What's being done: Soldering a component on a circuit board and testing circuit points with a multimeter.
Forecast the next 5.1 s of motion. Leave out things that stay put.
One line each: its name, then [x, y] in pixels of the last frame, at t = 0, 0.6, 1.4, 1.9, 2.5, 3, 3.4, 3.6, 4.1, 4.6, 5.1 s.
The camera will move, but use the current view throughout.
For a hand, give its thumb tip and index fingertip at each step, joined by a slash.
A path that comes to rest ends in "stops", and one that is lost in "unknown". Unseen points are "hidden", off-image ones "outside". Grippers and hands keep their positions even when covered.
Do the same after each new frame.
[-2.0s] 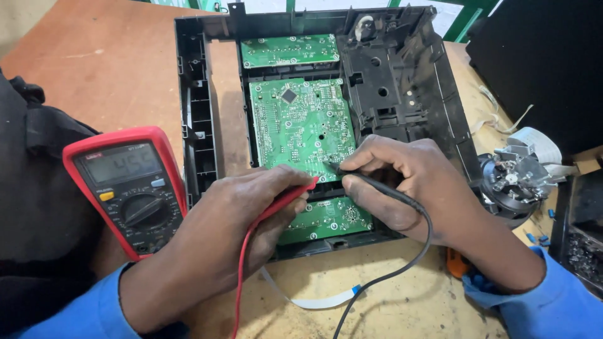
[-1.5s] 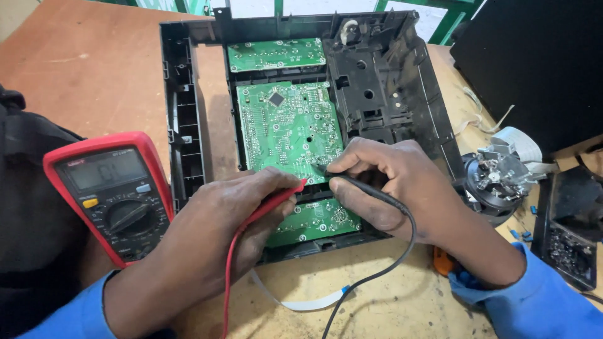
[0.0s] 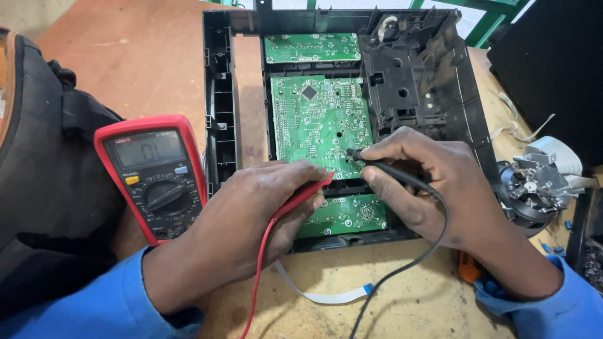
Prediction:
red multimeter probe: [301, 197] [301, 196] [294, 193] [295, 192] [295, 191] [290, 185] [288, 190] [286, 190] [291, 192] [281, 170] [285, 176]
black multimeter probe: [391, 171] [388, 182] [384, 185] [384, 192] [383, 192] [383, 189] [387, 187] [386, 187] [366, 110] [347, 111] [345, 118]
left hand: [321, 198]/[327, 185] [320, 196]/[330, 185] [313, 190]/[314, 173] [313, 190]/[317, 170] [310, 190]/[308, 180] [303, 184]/[294, 177] [295, 195]/[297, 183] [300, 186]/[297, 180] [306, 183]/[306, 169] [294, 164]/[294, 150] [295, 168]/[296, 148]
right hand: [368, 172]/[363, 162] [364, 181]/[359, 175] [363, 188]/[352, 173] [360, 197]/[348, 183] [361, 196]/[350, 183] [361, 192]/[347, 181] [362, 187]/[353, 177] [361, 191]/[352, 176] [346, 117]/[335, 100] [327, 116]/[319, 102] [328, 121]/[318, 105]

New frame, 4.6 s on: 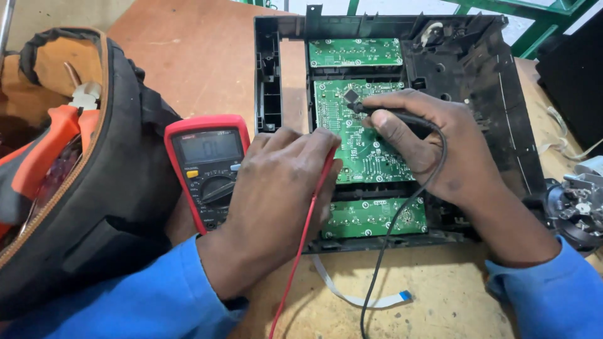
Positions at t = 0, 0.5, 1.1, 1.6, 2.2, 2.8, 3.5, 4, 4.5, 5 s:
black multimeter probe: [393, 115] [390, 121] [387, 125] [387, 122] [386, 125] [387, 128] [387, 130] [387, 130] [386, 129] [387, 124]
right hand: [375, 119]/[363, 106] [375, 125]/[360, 108] [373, 131]/[360, 108] [373, 131]/[359, 108] [368, 132]/[359, 111] [366, 131]/[358, 115] [367, 135]/[357, 114] [366, 136]/[357, 114] [367, 134]/[357, 113] [370, 129]/[360, 109]

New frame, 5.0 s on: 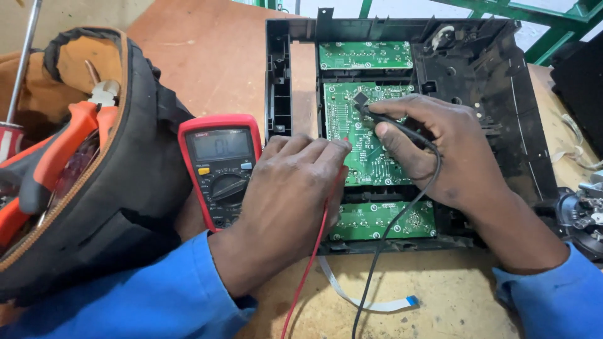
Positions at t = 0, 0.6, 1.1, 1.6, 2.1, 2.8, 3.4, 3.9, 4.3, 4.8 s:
black multimeter probe: [396, 125] [392, 131] [391, 131] [392, 132] [393, 132] [387, 134] [411, 140] [410, 140] stops
left hand: [341, 168]/[349, 144] [343, 170]/[350, 144] [344, 168]/[349, 145] [343, 169]/[349, 145] [351, 167]/[355, 148] [336, 164]/[334, 157] stops
right hand: [379, 129]/[369, 110] [374, 135]/[366, 115] [373, 138]/[365, 116] [372, 139]/[365, 116] [376, 138]/[367, 117] [370, 141]/[360, 118] [380, 136]/[380, 136] [378, 136]/[381, 139] [375, 141]/[371, 131] [376, 140]/[375, 137]

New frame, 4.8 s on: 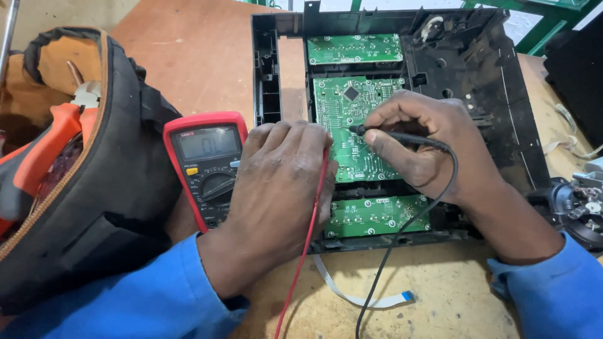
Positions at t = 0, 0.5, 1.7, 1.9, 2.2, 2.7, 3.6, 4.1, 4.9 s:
red multimeter probe: [324, 169] [325, 170] [325, 171] [326, 171] [323, 171] [323, 153] [322, 152] [314, 153] [313, 139]
black multimeter probe: [399, 137] [400, 137] [397, 142] [398, 136] [392, 127] [391, 126] [389, 133] [389, 134] [384, 121]
left hand: [330, 163]/[328, 153] [327, 161]/[325, 155] [329, 161]/[325, 153] [328, 161]/[326, 155] [325, 150]/[330, 126] [327, 152]/[330, 125] [311, 151]/[329, 124] [327, 136]/[332, 107] [319, 134]/[325, 110]
right hand: [368, 134]/[367, 132] [367, 134]/[370, 134] [363, 140]/[362, 134] [365, 137]/[364, 130] [368, 129]/[364, 116] [368, 128]/[364, 115] [369, 133]/[362, 121] [370, 131]/[361, 123] [365, 129]/[358, 108]

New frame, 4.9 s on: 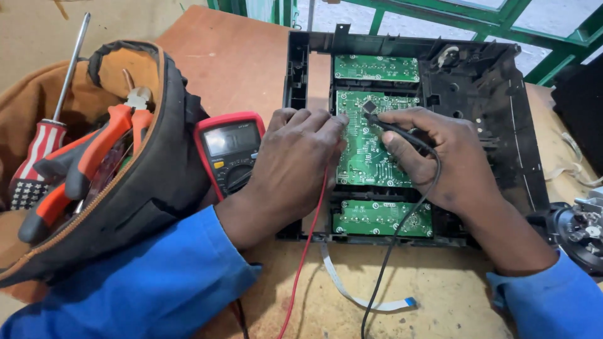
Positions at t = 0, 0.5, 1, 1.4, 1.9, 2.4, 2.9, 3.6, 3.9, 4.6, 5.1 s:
left hand: [341, 139]/[347, 119] [342, 138]/[347, 116] [344, 140]/[347, 122] [345, 143]/[348, 123] [344, 143]/[347, 128] stops
right hand: [383, 137]/[377, 120] [382, 140]/[377, 121] [384, 141]/[377, 124] [382, 144]/[374, 126] [381, 146]/[375, 127] stops

